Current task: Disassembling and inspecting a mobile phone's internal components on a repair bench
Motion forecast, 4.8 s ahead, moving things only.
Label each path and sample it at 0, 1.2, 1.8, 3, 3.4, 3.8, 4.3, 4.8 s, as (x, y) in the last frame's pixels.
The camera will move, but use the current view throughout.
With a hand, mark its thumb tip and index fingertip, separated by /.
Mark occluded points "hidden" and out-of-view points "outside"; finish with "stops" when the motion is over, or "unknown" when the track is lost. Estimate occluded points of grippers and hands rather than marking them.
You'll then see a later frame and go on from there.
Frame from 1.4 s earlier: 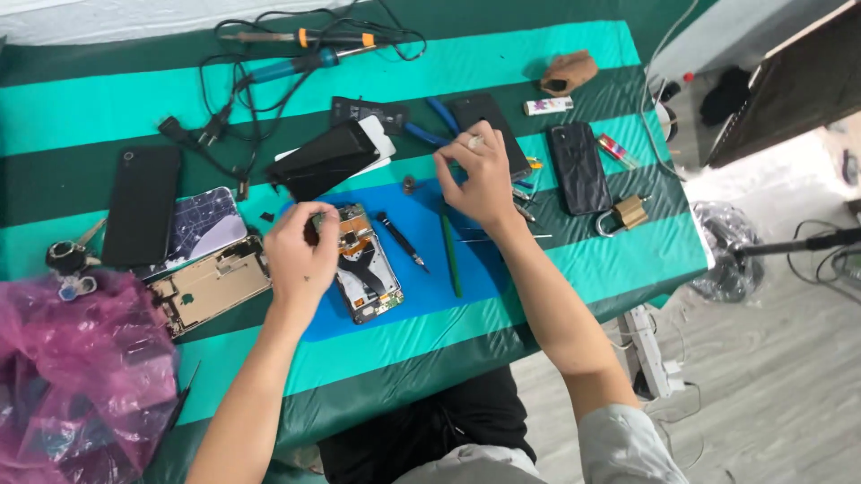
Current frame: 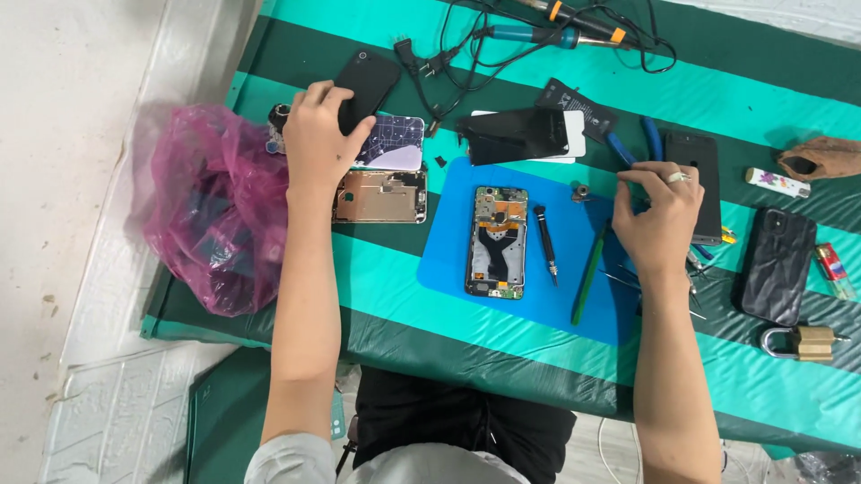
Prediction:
white phone battery: hidden hidden hidden hidden (271, 262) (200, 231) (292, 190) (552, 195)
left hand: (370, 117)/(351, 95) (458, 188)/(472, 147) (284, 179)/(251, 163) (292, 275)/(282, 238) (288, 269)/(277, 250) (186, 228)/(174, 225) (299, 206)/(268, 173) (548, 210)/(554, 178)
right hand: (622, 181)/(619, 177) (624, 181)/(620, 177) (625, 181)/(621, 179) (631, 180)/(626, 172) (631, 180)/(626, 172) (628, 180)/(623, 172) (630, 183)/(625, 170) (571, 203)/(574, 186)

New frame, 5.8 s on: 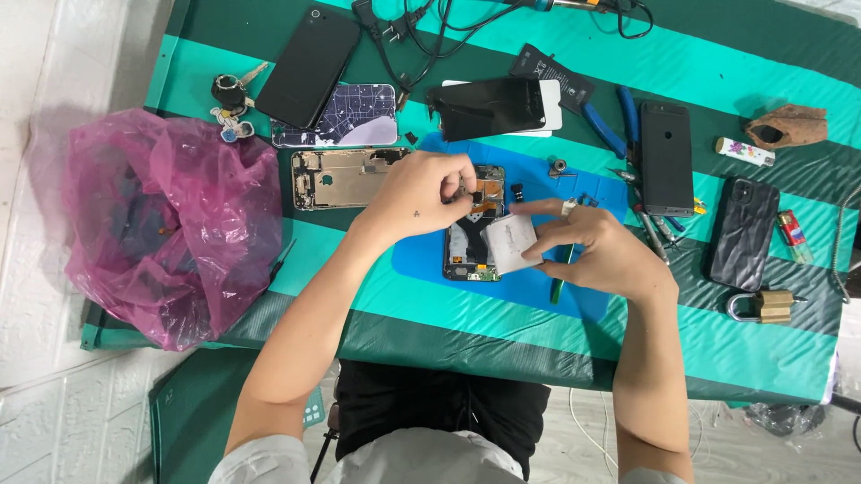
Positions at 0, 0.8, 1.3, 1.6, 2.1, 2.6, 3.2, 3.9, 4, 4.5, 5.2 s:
white phone battery: (511, 243) (512, 243) (513, 244) (515, 241) (516, 245) (509, 241) (506, 242) (505, 241) (511, 239) (528, 235) (625, 140)
left hand: (467, 198)/(465, 195) (488, 228)/(474, 224) (487, 229)/(469, 221) (487, 225)/(474, 222) (484, 225)/(481, 226) (485, 222)/(481, 225) (481, 223)/(479, 225) (481, 221)/(479, 222) (483, 222)/(480, 222) (494, 207)/(488, 207) (487, 171)/(476, 176)
right hand: (538, 265)/(521, 262) (535, 275)/(512, 235) (522, 283)/(508, 224) (527, 278)/(512, 220) (534, 277)/(506, 217) (519, 270)/(504, 213) (511, 270)/(499, 215) (516, 271)/(503, 215) (523, 272)/(506, 210) (531, 269)/(518, 200) (641, 147)/(668, 122)

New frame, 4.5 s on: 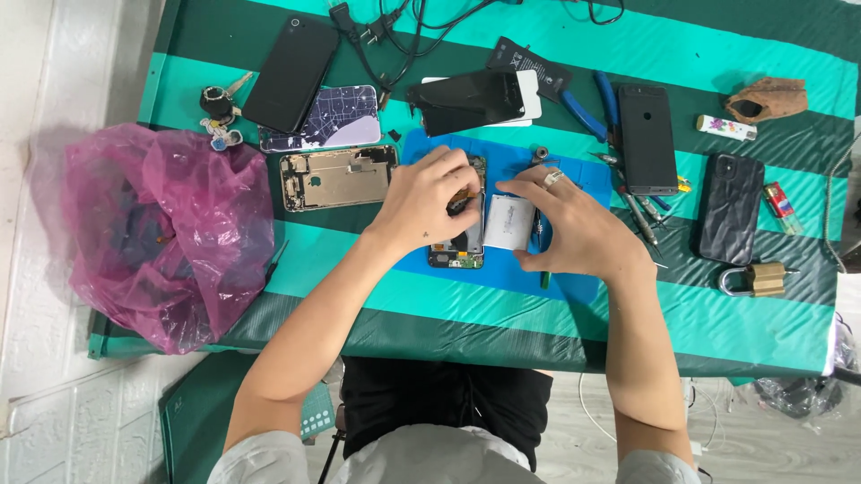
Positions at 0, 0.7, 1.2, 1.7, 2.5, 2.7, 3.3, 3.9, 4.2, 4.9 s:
white phone battery: (510, 222) (601, 123) (655, 117) stops
opened phone with exposed circuit board: (457, 212) (457, 212) (457, 212) (457, 212) (457, 212) (457, 212) (455, 210) (458, 207) (485, 167) (486, 164)
left hand: (476, 197)/(470, 197) (468, 162)/(457, 167) (472, 175)/(443, 159) (449, 162)/(432, 149) (442, 157)/(435, 161) (441, 157)/(435, 160) (439, 154)/(428, 151) (439, 156)/(432, 158) (447, 136)/(469, 151) (453, 155)/(489, 147)
right hand: (517, 255)/(500, 188) (619, 130)/(643, 103) (639, 134)/(676, 119) (524, 169)/(533, 166) (486, 214)/(489, 207) (482, 220)/(491, 200) (491, 207)/(493, 192) (479, 214)/(476, 198) (513, 183)/(511, 162) (514, 179)/(519, 164)

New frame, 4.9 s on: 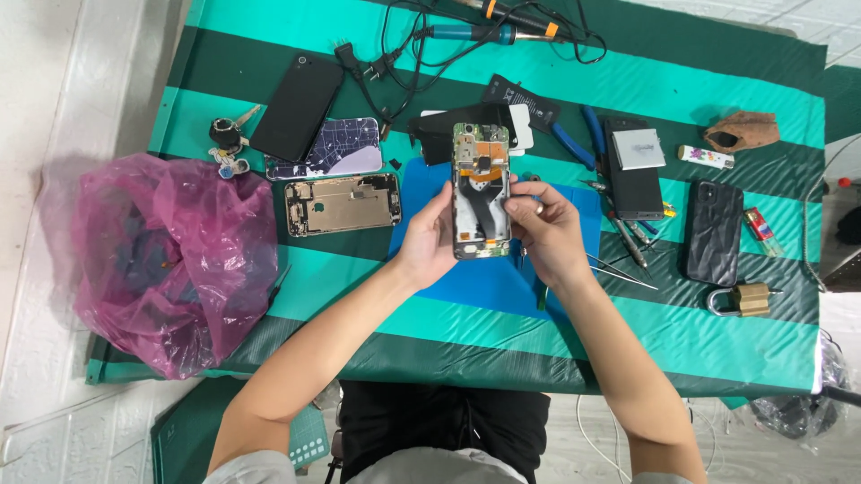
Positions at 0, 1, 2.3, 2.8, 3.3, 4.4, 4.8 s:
opened phone with exposed circuit board: (482, 191) (478, 190) (465, 180) (472, 189) stops
black phone back cover: (634, 169) (634, 169) (623, 155) (522, 179) (528, 188) (497, 193) (493, 195)
left hand: (451, 182)/(484, 175) (449, 186)/(477, 177) (447, 172)/(470, 158) (453, 195)/(458, 184) (481, 203)/(479, 185) (482, 213)/(477, 185) (480, 213)/(478, 184)
right hand: (508, 204)/(513, 190) (496, 218)/(511, 204) (617, 164)/(637, 161) (531, 203)/(524, 161) (520, 212)/(539, 165) (488, 224)/(508, 179) (473, 235)/(502, 182)

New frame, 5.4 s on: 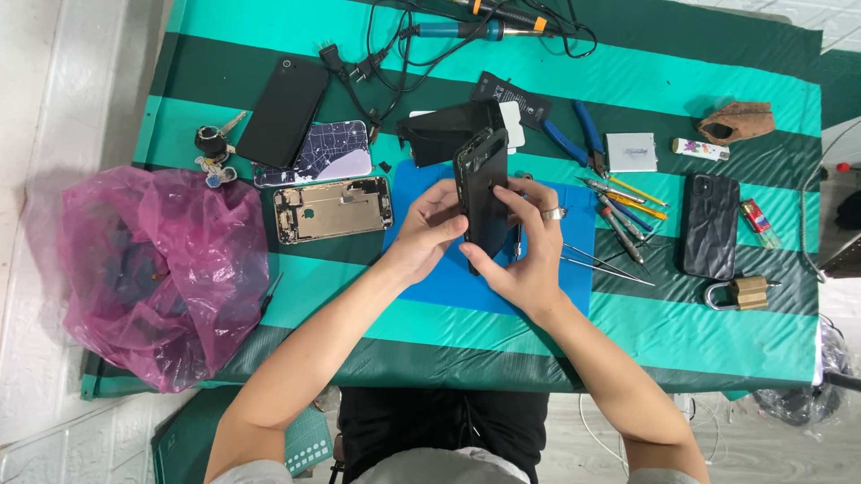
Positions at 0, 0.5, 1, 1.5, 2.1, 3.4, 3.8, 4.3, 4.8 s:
opened phone with exposed circuit board: (475, 196) (474, 198) (474, 198) (471, 194) (459, 191) (499, 214) (504, 224) (494, 225) (497, 218)
black phone back cover: (486, 199) (482, 201) (479, 198) (474, 194) (462, 188) (499, 212) (504, 221) (496, 223) (497, 215)
left hand: (469, 218)/(474, 190) (466, 218)/(473, 188) (465, 220)/(471, 189) (464, 216)/(468, 186) (454, 195)/(423, 146) (471, 212)/(479, 203) (475, 224)/(483, 216) (483, 220)/(488, 220) (477, 215)/(483, 215)
right hand: (460, 242)/(497, 188) (457, 244)/(492, 188) (459, 241)/(488, 183) (455, 243)/(480, 192) (483, 225)/(473, 191) (515, 227)/(517, 208) (510, 231)/(514, 219) (489, 231)/(502, 223) (510, 224)/(514, 218)

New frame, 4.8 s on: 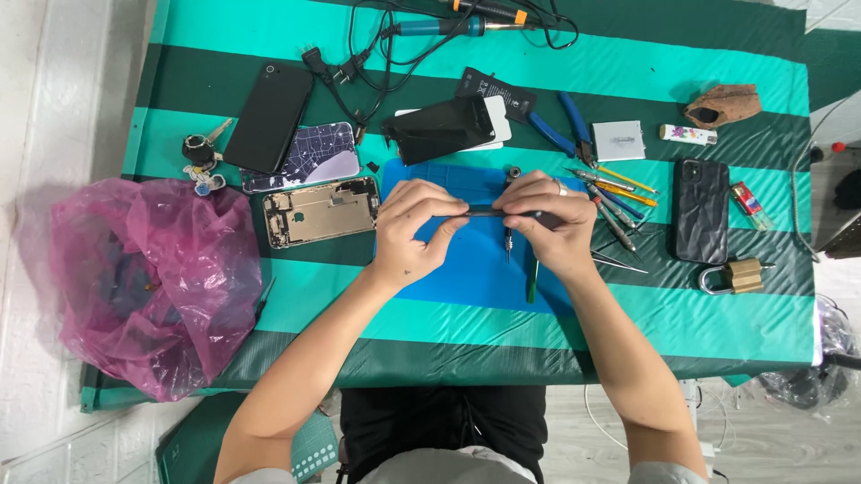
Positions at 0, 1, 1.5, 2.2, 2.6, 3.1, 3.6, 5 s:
opened phone with exposed circuit board: (484, 212) (479, 245) (476, 244) (464, 232) (469, 224) (473, 225) (481, 238) (472, 216)
black phone back cover: (484, 210) (479, 242) (476, 242) (464, 231) (469, 222) (473, 224) (481, 237) (472, 213)
left hand: (464, 210)/(470, 210) (469, 243)/(478, 234) (463, 240)/(474, 236) (475, 234)/(478, 220) (459, 233)/(489, 200) (455, 230)/(482, 211) (462, 238)/(488, 227) (456, 210)/(456, 200)
right hand: (498, 217)/(502, 212) (477, 253)/(480, 239) (473, 250)/(476, 239) (470, 236)/(473, 224) (496, 223)/(500, 204) (496, 232)/(500, 208) (503, 243)/(502, 226) (482, 215)/(481, 214)

